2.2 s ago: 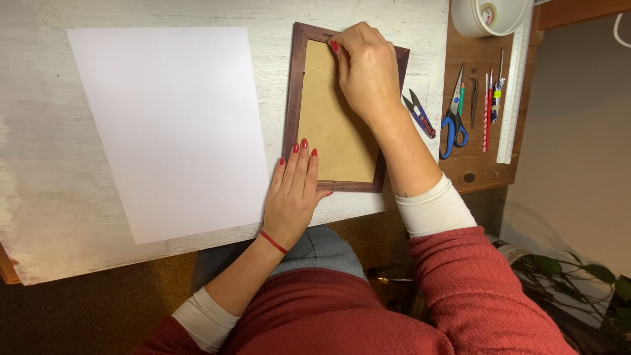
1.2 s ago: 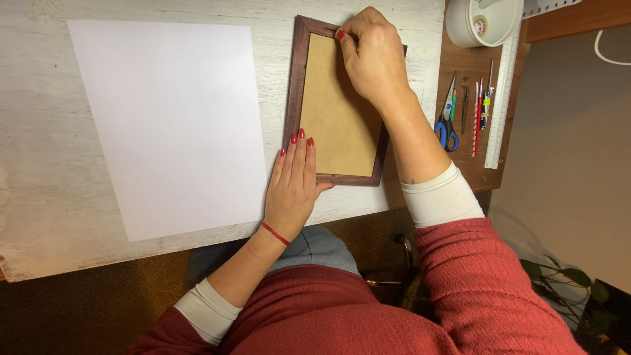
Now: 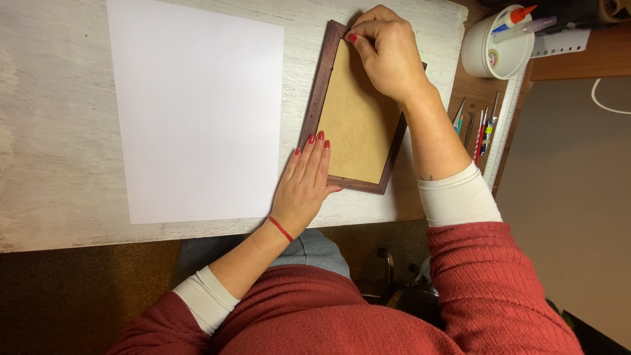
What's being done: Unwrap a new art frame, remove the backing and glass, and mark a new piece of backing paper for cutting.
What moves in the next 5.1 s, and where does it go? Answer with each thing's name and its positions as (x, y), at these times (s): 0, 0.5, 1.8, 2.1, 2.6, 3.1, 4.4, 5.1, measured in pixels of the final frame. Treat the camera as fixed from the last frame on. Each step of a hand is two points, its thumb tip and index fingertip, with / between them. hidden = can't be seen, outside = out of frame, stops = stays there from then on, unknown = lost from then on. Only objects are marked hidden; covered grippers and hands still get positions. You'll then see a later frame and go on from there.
brown backing board: (360, 113) (360, 113) (360, 113) (360, 113) (360, 113) (360, 113) (290, 127) (239, 146)
metal tweezers: (469, 129) (469, 129) hidden (347, 37) (362, 5) (356, 5) hidden (309, 118)
left hand: (341, 190)/(326, 143) (342, 189)/(324, 139) (340, 193)/(321, 146) (342, 193)/(323, 146) (343, 192)/(324, 145) (343, 192)/(325, 145) (251, 175)/(252, 162) (162, 150)/(165, 127)
right hand: (355, 35)/(351, 32) (365, 26)/(359, 25) (400, 72)/(391, 56) (365, 25)/(367, 14) (350, 22)/(361, 20) (348, 12)/(350, 15) unknown

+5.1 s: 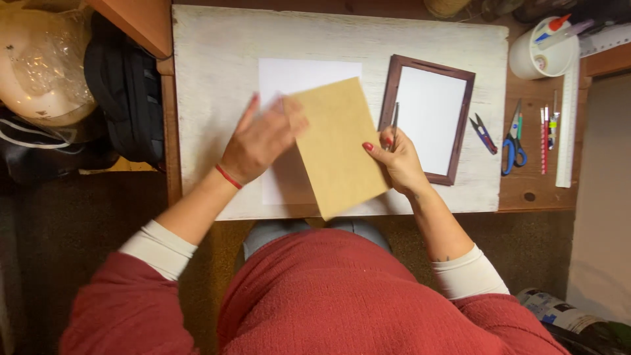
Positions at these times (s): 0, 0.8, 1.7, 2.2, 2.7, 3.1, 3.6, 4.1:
brown backing board: (338, 147) (300, 111) (297, 110) (302, 108) (329, 99) stops
metal tweezers: (395, 123) (353, 111) (357, 116) (361, 114) (494, 159) (495, 169) (502, 169) (502, 169)
printed paper insert: (430, 120) (430, 120) (430, 120) (430, 120) (430, 120) (430, 120) (430, 120) (472, 112)
left hand: (290, 144)/(298, 125) (273, 149)/(263, 121) (283, 156)/(270, 125) (289, 153)/(277, 124) (303, 150)/(291, 121) (384, 165)/(378, 143) (384, 169)/(385, 144) (390, 169)/(387, 144)
right hand: (364, 149)/(383, 147) (323, 123)/(339, 117) (326, 121)/(341, 120) (335, 120)/(350, 116) (488, 164)/(491, 171) (484, 172)/(501, 171) (396, 160)/(434, 116) (425, 143)/(450, 115)

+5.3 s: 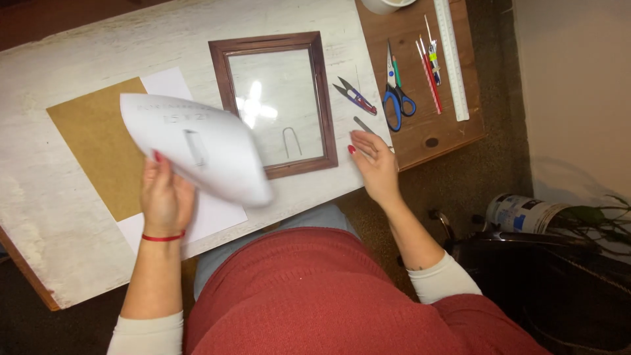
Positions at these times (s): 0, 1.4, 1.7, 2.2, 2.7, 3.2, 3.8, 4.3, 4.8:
dark wooden picture frame: (275, 106) (357, 98) (381, 97) (297, 121) (397, 95) (374, 110) (353, 122) stops
printed paper insert: (195, 146) (202, 108) (236, 114) (242, 129) (242, 129) (242, 129) (242, 129) (236, 127) (223, 137)
clear glass pane: (276, 106) (354, 101) (366, 113) (277, 160) (213, 140) (246, 122) (254, 119) (254, 121) (247, 125)
left hand: (167, 152)/(175, 135) (168, 120)/(184, 115) (211, 125)/(209, 138) (222, 188)/(239, 169) (167, 170)/(179, 165) (214, 129)/(221, 131) (226, 119)/(212, 136) (228, 120)/(215, 135) (221, 127)/(211, 134)
right hand: (352, 150)/(354, 132) (389, 113)/(386, 97) (414, 123)/(413, 97) (332, 148)/(330, 124) (447, 122)/(427, 109) (415, 109)/(405, 108) (357, 110)/(368, 89) (256, 108)/(244, 53) (252, 107)/(238, 65)

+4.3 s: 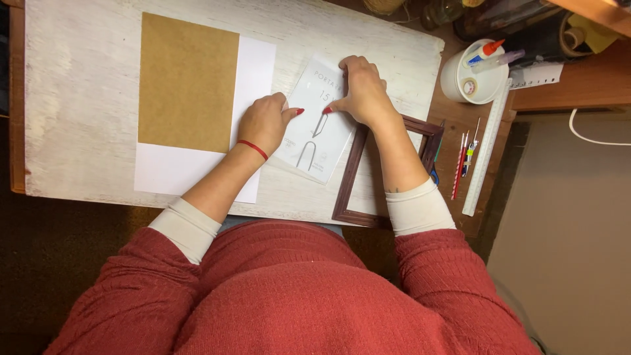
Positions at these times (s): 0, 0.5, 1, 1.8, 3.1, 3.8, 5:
printed paper insert: (319, 120) (308, 123) (298, 118) (285, 129) (143, 293) outside outside
clear glass pane: (317, 122) (313, 123) (304, 116) (290, 120) (185, 252) outside outside
left hand: (300, 110)/(281, 116) (296, 113)/(283, 114) (270, 134)/(260, 106) (256, 144)/(254, 132) (159, 290)/(155, 257) outside outside
right hand: (327, 113)/(341, 65) (325, 110)/(332, 72) (330, 85)/(325, 74) (332, 112)/(343, 95) (211, 206)/(197, 198) outside outside

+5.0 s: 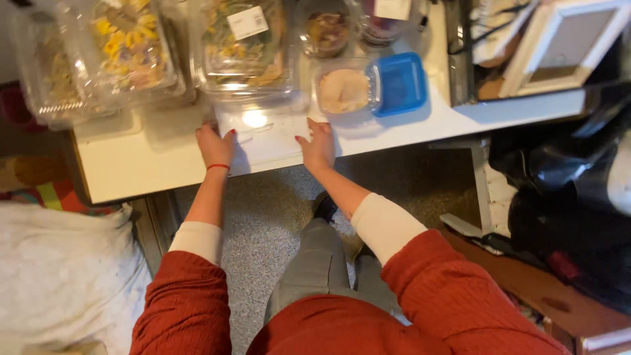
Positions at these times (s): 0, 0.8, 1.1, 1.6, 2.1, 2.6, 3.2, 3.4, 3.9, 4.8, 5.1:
left hand: (234, 132)/(219, 125) outside outside outside outside outside outside outside outside outside outside
right hand: (298, 138)/(310, 119) outside outside outside outside outside outside outside outside outside outside

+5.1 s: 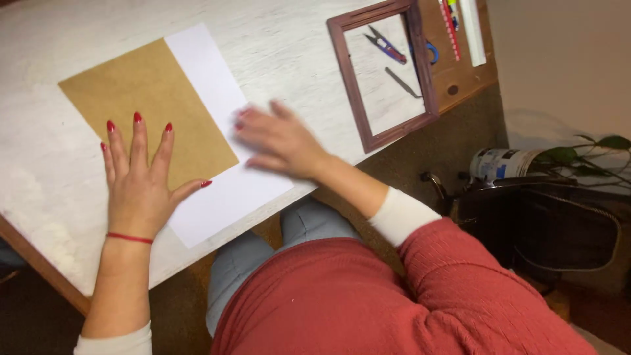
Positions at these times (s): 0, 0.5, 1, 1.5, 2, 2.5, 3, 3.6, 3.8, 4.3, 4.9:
dark wooden picture frame: (385, 74) (385, 74) (357, 58) (291, 38) stops
green pencil: hidden (410, 17) (410, 17) (410, 17) (410, 2) (241, 77) (193, 49) (167, 51) (167, 51) (192, 107) (219, 167)
left hand: (206, 186)/(168, 129) (200, 192)/(160, 135) (202, 189)/(160, 134) (202, 188)/(159, 131) (201, 190)/(157, 134) (201, 190)/(159, 132) (193, 187)/(160, 136) (192, 185)/(160, 136) (192, 184)/(161, 135) (178, 181)/(166, 138) (172, 186)/(154, 142)
right hand: (257, 154)/(244, 125) (411, 34)/(418, 30) (400, 33)/(411, 8) (341, 2)/outside (412, 9)/(415, 6) (238, 96)/(246, 64) (190, 46)/(178, 34) (170, 48)/(173, 50) (168, 48)/(172, 48) (183, 49)/(206, 66) (234, 159)/(235, 156)

